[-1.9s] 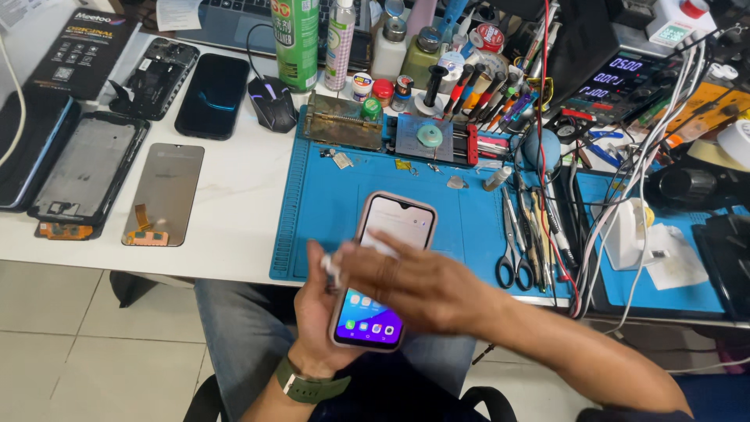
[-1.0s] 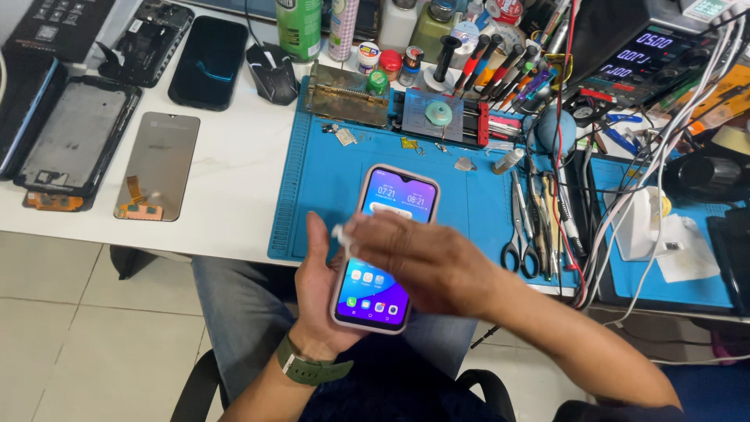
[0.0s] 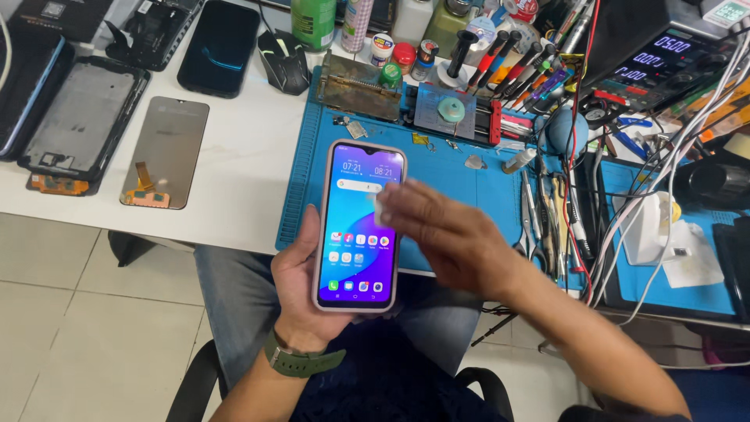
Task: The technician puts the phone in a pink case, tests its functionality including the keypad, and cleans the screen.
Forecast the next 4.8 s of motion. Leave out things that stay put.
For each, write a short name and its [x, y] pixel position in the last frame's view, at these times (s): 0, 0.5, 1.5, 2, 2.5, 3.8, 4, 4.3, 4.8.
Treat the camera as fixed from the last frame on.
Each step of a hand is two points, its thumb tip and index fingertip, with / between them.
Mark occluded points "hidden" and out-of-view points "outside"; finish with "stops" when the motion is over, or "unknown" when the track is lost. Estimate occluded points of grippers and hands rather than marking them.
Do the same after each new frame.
smartphone in pink case: [360, 226] [353, 218] [384, 238] [349, 212] [374, 211] [410, 194] [413, 193] [406, 192] [404, 189]
crumpled white tissue: [384, 207] [389, 272] [360, 307] [372, 381] [511, 195] stops
left hand: [314, 220]/[359, 199] [308, 226]/[348, 188] [308, 217]/[401, 205] [296, 198]/[365, 167] [325, 198]/[388, 166] [378, 172]/[422, 166] [379, 177]/[428, 170] [370, 176]/[427, 174] [368, 173]/[427, 176]
right hand: [412, 234]/[379, 229] [393, 301]/[387, 286] [433, 326]/[373, 313] [444, 405]/[397, 381] [451, 299]/[452, 272] [479, 250]/[480, 232] [478, 254]/[476, 251] [432, 279]/[436, 257] [400, 284]/[397, 261]

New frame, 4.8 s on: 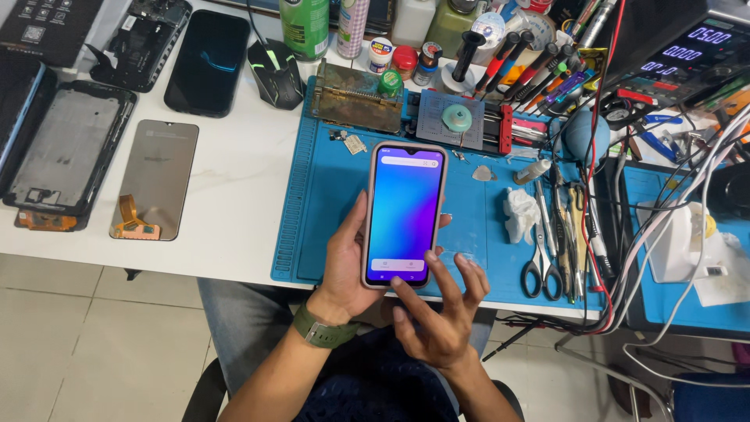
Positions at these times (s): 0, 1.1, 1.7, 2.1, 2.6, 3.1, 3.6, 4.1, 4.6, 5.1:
left hand: [364, 200]/[430, 198] [369, 198]/[418, 191] [366, 196]/[411, 190] [366, 195]/[414, 189] [364, 205]/[429, 201] [363, 206]/[425, 198] [363, 205]/[428, 201] [362, 206]/[424, 199] [355, 211]/[414, 197] [353, 221]/[404, 199]
right hand: [403, 315]/[400, 290] [438, 264]/[454, 218] [441, 267]/[448, 216] [435, 294]/[436, 258] [401, 319]/[401, 287] [412, 327]/[406, 298] [404, 329]/[400, 302] [404, 323]/[407, 291] [357, 324]/[361, 283] [384, 293]/[401, 251]

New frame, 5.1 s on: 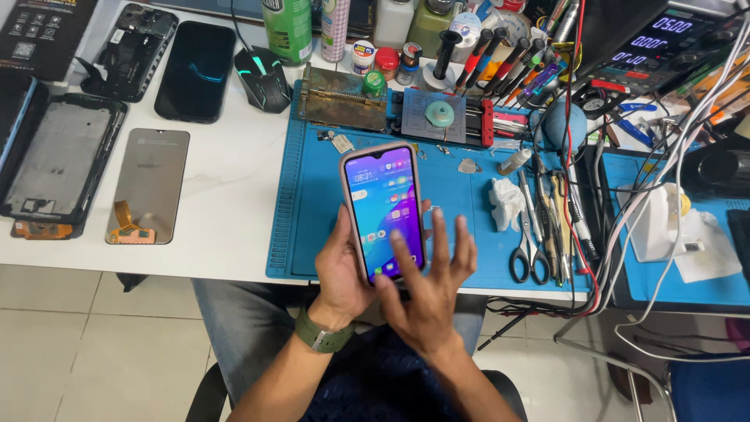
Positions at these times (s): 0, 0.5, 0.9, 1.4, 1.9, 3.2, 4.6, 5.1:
smartphone in pink case: [383, 213] [398, 227] [398, 227] [377, 233] [378, 244] [377, 220] [400, 229] [399, 199]
left hand: [342, 216]/[391, 193] [361, 212]/[404, 206] [369, 205]/[416, 202] [329, 241]/[395, 207] [330, 258]/[384, 220] [335, 212]/[397, 186] [352, 218]/[422, 203] [360, 190]/[409, 180]
right hand: [375, 285]/[389, 243] [408, 290]/[407, 248] [478, 228]/[477, 188] [369, 327]/[375, 267] [389, 290]/[396, 222] [416, 297]/[429, 255] [405, 340]/[402, 303] [452, 278]/[451, 253]

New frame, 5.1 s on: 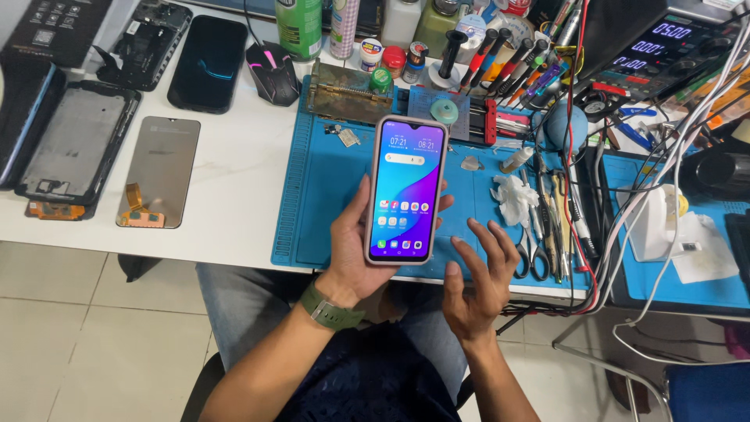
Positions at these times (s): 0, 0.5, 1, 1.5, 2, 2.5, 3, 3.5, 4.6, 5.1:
white charging cable: hidden hidden hidden hidden hidden hidden hidden [578, 331] [525, 358] [534, 346]
left hand: [368, 179]/[415, 173] [372, 187]/[425, 182] [366, 194]/[428, 188] [365, 194]/[426, 187] [363, 193]/[425, 188] [363, 193]/[424, 186] [361, 191]/[415, 181] [360, 194]/[406, 175] [369, 194]/[422, 180] [365, 190]/[416, 175]
right hand: [456, 268]/[455, 244] [460, 267]/[458, 248] [464, 258]/[462, 250] [457, 254]/[459, 250] [459, 256]/[459, 251] [458, 254]/[457, 249] [475, 272]/[469, 263] [578, 339]/[580, 328] [519, 370]/[508, 385] [507, 339]/[503, 335]

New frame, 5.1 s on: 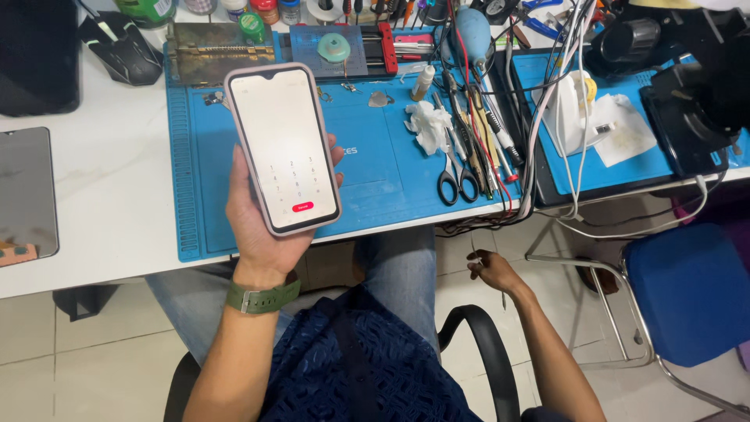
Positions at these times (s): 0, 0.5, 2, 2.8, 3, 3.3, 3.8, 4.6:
smartphone in pink case: [282, 149] [288, 145] [278, 132] [265, 134] [262, 135] [271, 141] [297, 139] [294, 150]
white charging cable: [495, 267] [517, 310] [394, 289] [396, 276] [396, 271] [402, 271] [365, 259] [394, 236]
left hand: [238, 157]/[304, 126] [244, 153]/[310, 122] [222, 144]/[294, 104] [208, 150]/[278, 104] [207, 153]/[281, 105] [214, 159]/[299, 115] [243, 148]/[314, 117] [244, 160]/[310, 130]
right hand: [468, 268]/[466, 265] [484, 370]/[484, 368] [323, 252]/[334, 281] [327, 248]/[319, 274] [325, 248]/[320, 274] [329, 250]/[330, 278] [380, 215]/[366, 243] [366, 210]/[370, 185]

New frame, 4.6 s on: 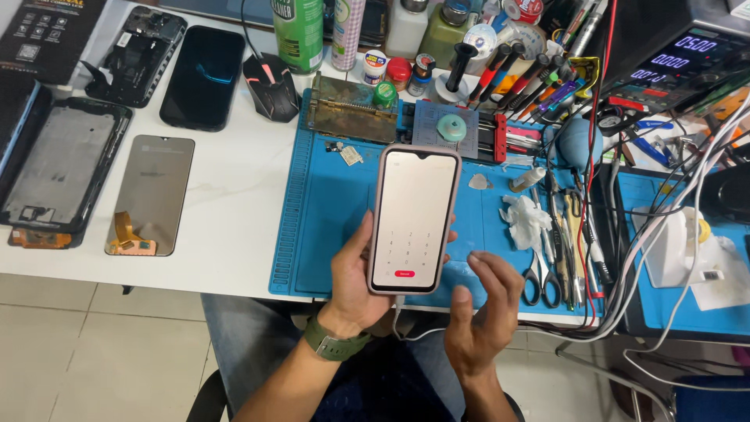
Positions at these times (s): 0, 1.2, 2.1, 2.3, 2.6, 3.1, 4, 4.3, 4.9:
left hand: [370, 220]/[430, 204] [373, 222]/[416, 210] [373, 223]/[418, 206] [377, 212]/[422, 203] [377, 213]/[418, 203] [381, 210]/[421, 205] [374, 213]/[415, 202] [371, 217]/[426, 199] [370, 219]/[425, 198]
right hand: [465, 295]/[471, 269] [397, 285]/[407, 247] [408, 278]/[416, 246] [414, 277]/[424, 244] [421, 276]/[429, 245] [387, 285]/[394, 252] [409, 283]/[412, 252] [405, 369]/[395, 348] [458, 339]/[451, 349]

